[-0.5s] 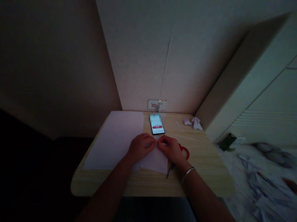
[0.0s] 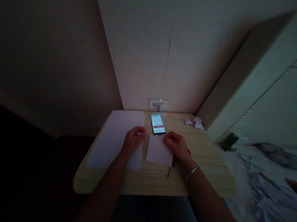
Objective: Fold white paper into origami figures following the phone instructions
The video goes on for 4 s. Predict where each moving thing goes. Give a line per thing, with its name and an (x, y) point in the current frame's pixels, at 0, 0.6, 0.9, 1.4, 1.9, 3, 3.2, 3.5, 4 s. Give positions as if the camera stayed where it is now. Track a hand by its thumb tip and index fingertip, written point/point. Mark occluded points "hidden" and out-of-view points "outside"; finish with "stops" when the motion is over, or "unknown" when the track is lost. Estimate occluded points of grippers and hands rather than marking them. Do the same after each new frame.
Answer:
white paper sheet for origami: (159, 150) (156, 155) (147, 140) (149, 143) (150, 142) (150, 145) stops
left hand: (147, 134)/(147, 133) (156, 138)/(155, 140) (141, 129)/(141, 131) (147, 132)/(146, 134) (141, 125)/(151, 132) (140, 126)/(149, 132) stops
right hand: (164, 139)/(164, 141) (161, 141)/(161, 143) (167, 137)/(167, 139) (163, 142)/(157, 141) (162, 143)/(161, 144) (165, 146)/(161, 141) (166, 145)/(161, 140) (166, 143)/(162, 136) (164, 143)/(159, 138)

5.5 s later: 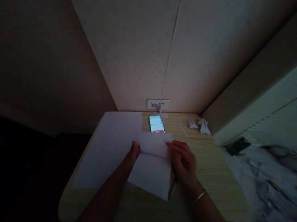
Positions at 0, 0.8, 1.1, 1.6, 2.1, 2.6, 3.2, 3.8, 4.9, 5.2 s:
white paper sheet for origami: (153, 163) (156, 164) (157, 168) (155, 171) (158, 169) (157, 157) (158, 158) (159, 165) (159, 171) (161, 167)
left hand: (136, 140)/(152, 146) (153, 155)/(154, 151) (154, 156)/(154, 152) (150, 153)/(154, 147) (153, 152)/(153, 149) (149, 147)/(147, 141) (154, 150)/(152, 147) (156, 151)/(155, 153) (157, 153)/(157, 154) (156, 153)/(159, 151)
right hand: (173, 152)/(167, 145) (168, 135)/(168, 128) (170, 144)/(170, 137) (175, 153)/(174, 153) (175, 151)/(178, 155) (167, 140)/(166, 129) (160, 147)/(162, 135) (161, 143)/(161, 142) (159, 146)/(159, 148) (161, 142)/(163, 147)

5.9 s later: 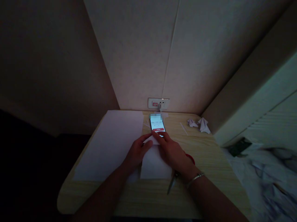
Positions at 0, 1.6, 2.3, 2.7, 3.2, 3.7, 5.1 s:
left hand: (154, 142)/(154, 134) (150, 140)/(148, 140) (150, 142)/(149, 140) (153, 143)/(150, 141) (150, 142)/(147, 142) (147, 141)/(144, 140) (150, 142)/(148, 144)
right hand: (161, 145)/(152, 132) (160, 138)/(157, 137) (163, 136)/(164, 140) (165, 135)/(165, 139) (163, 136)/(163, 140) (162, 137)/(162, 143) (157, 142)/(161, 149)

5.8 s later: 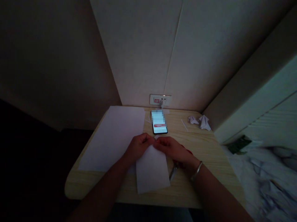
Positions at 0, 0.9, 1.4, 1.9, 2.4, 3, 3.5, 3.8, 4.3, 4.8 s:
white paper sheet for origami: (153, 167) (155, 162) (158, 157) (158, 151) (159, 151) (157, 156) (148, 133) (150, 132) (156, 134) (159, 133)
left hand: (154, 140)/(153, 144) (151, 136)/(149, 141) (141, 128)/(144, 132) (152, 136)/(145, 143) (149, 134)/(145, 141) (153, 141)/(155, 141) (142, 131)/(142, 126) (143, 132)/(143, 125) (153, 137)/(153, 128) (153, 137)/(155, 130)
right hand: (154, 145)/(158, 150) (155, 142)/(158, 146) (159, 140)/(163, 144) (163, 134)/(167, 139) (165, 134)/(167, 138) (163, 137)/(161, 132) (162, 143)/(149, 136) (157, 147)/(153, 145) (162, 132)/(163, 134) (165, 129)/(166, 132)

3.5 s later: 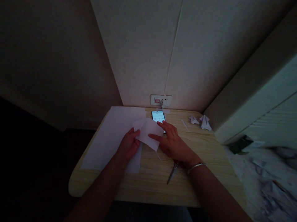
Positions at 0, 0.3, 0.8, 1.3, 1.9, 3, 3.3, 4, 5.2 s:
white paper sheet for origami: (149, 133) (151, 132) (156, 134) (159, 132) (159, 133) (162, 131) (161, 131) (160, 134) (161, 127)
left hand: (142, 131)/(143, 126) (144, 132)/(144, 125) (153, 136)/(154, 128) (154, 137)/(155, 130) (154, 136)/(155, 132) (153, 136)/(152, 130) (153, 136)/(151, 132) (156, 138)/(152, 133) (156, 137)/(156, 134)
right hand: (162, 143)/(149, 135) (158, 147)/(154, 144) (163, 132)/(163, 133) (165, 129)/(167, 132) (166, 128)/(169, 132) (169, 127)/(168, 129) (169, 126)/(168, 129) (167, 129)/(165, 132) (159, 133)/(159, 137)

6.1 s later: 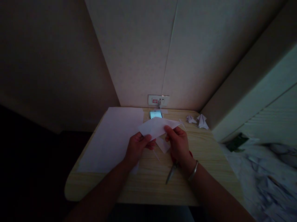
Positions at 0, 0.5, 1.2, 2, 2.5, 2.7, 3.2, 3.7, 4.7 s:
left hand: (152, 135)/(152, 135) (152, 135)/(152, 135) (150, 134)/(150, 136) (151, 134)/(151, 136) (148, 133)/(148, 135) (150, 134)/(149, 136) (150, 133)/(150, 135) (153, 135)/(154, 137) (156, 138)/(153, 143)
right hand: (165, 127)/(166, 131) (172, 123)/(173, 129) (178, 120)/(174, 125) (176, 121)/(177, 126) (180, 119)/(177, 121) (173, 123)/(172, 125) (168, 125)/(165, 130) (159, 131)/(162, 137) (170, 124)/(173, 132)

